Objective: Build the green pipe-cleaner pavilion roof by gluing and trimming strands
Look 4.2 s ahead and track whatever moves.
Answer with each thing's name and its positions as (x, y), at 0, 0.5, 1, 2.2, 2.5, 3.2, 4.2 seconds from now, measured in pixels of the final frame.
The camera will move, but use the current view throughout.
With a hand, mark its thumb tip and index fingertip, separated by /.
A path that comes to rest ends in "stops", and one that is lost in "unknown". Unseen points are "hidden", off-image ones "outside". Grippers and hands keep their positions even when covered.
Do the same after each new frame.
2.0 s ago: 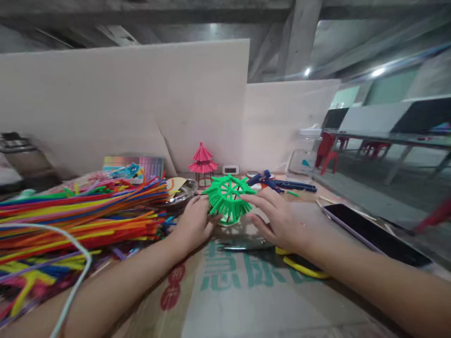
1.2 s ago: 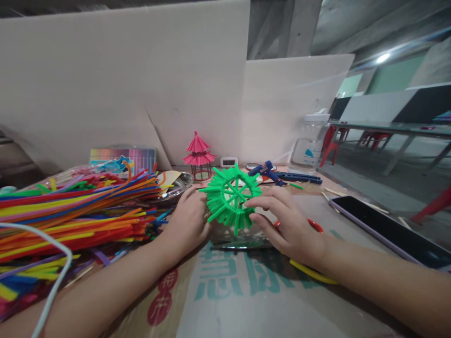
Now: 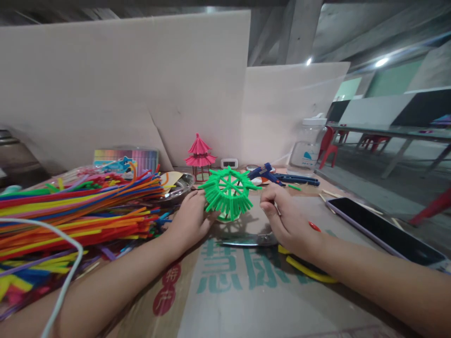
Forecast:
right hand: (263, 202)/(265, 211) (254, 208)/(247, 196) (245, 215)/(238, 199) (247, 212)/(241, 202) (258, 199)/(255, 204) (249, 212)/(239, 205) (254, 216)/(238, 209)

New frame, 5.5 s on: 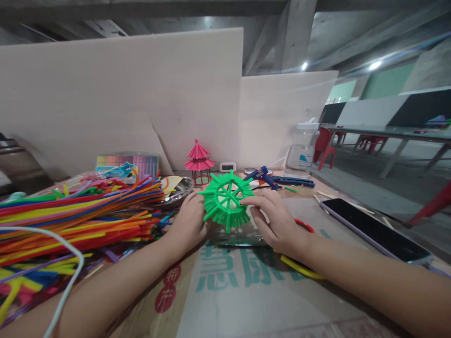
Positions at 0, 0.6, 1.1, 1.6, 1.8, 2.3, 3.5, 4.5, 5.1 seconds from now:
green pipe-cleaner pavilion: (228, 201) (232, 213) (236, 215) (231, 202) (232, 201) (228, 198) (223, 196) stops
short green pipe-cleaner piece: hidden hidden hidden hidden hidden (255, 187) (269, 217) stops
left hand: (208, 217)/(217, 211) (213, 219)/(221, 205) (215, 217)/(223, 205) (204, 217)/(212, 209) (205, 217)/(213, 210) (212, 213)/(216, 202) (218, 213)/(211, 207) (185, 219)/(188, 217) (182, 215)/(180, 217)
right hand: (253, 211)/(242, 207) (242, 207)/(234, 201) (249, 202)/(247, 211) (275, 173)/(277, 191) (266, 180)/(267, 191) (260, 184)/(264, 197) (279, 197)/(283, 198) (269, 207)/(278, 214) (274, 202)/(279, 208)

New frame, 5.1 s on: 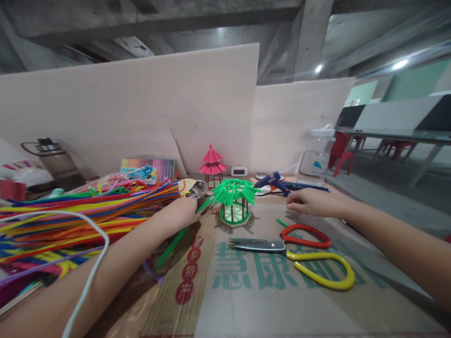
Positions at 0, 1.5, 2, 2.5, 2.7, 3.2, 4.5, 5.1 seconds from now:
long green pipe cleaner: (176, 241) (233, 151) (266, 254) (240, 260) (242, 261) (262, 190) (268, 157) (251, 157)
left hand: (197, 214)/(195, 216) (233, 189)/(229, 201) (222, 230)/(227, 237) (209, 223)/(205, 218) (200, 246)/(210, 237) (230, 219)/(227, 223) (263, 232)/(265, 236) (264, 229)/(263, 235)
right hand: (287, 207)/(292, 214) (271, 211)/(278, 218) (304, 189)/(306, 192) (296, 196)/(292, 193) (299, 198)/(299, 199) (293, 192)/(289, 195) (262, 224)/(267, 225) (270, 212)/(272, 220)

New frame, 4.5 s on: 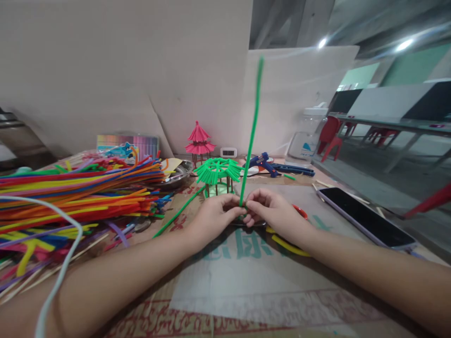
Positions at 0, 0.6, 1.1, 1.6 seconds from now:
long green pipe cleaner: (253, 133) (235, 134) (233, 132) (244, 133)
right hand: (241, 202)/(248, 204) (251, 191)/(253, 199) (243, 206)/(246, 204) (246, 201)/(251, 205)

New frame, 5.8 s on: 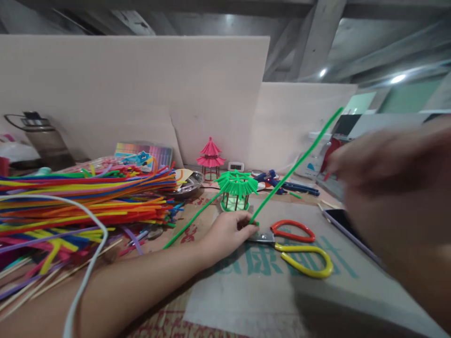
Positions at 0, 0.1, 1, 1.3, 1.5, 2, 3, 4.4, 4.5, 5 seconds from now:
long green pipe cleaner: (296, 166) (293, 163) (272, 154) (258, 144) (271, 169) (272, 161) (243, 157) (282, 172) (272, 168) (283, 154)
left hand: (258, 228)/(256, 234) (258, 228)/(255, 234) (256, 221)/(257, 228) (256, 220)/(258, 230) (257, 221)/(260, 230) (258, 222)/(258, 226) (256, 223)/(253, 221) (258, 225)/(257, 231) stops

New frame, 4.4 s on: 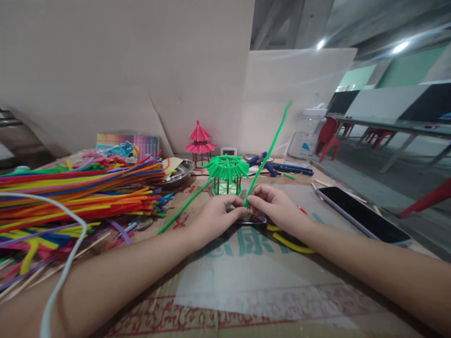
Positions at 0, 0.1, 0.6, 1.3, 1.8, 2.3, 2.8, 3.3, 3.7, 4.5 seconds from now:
long green pipe cleaner: (270, 152) (259, 148) (270, 132) (277, 154) (291, 125) (267, 139) (260, 150) (258, 150) (264, 154) (252, 168)
left hand: (246, 208)/(247, 214) (246, 209)/(247, 214) (250, 208)/(248, 211) (241, 199)/(238, 213) (244, 202)/(243, 209) (246, 204)/(243, 211) (245, 201)/(244, 214) (246, 205)/(248, 213) (247, 212)/(246, 215) (248, 215)/(242, 212)

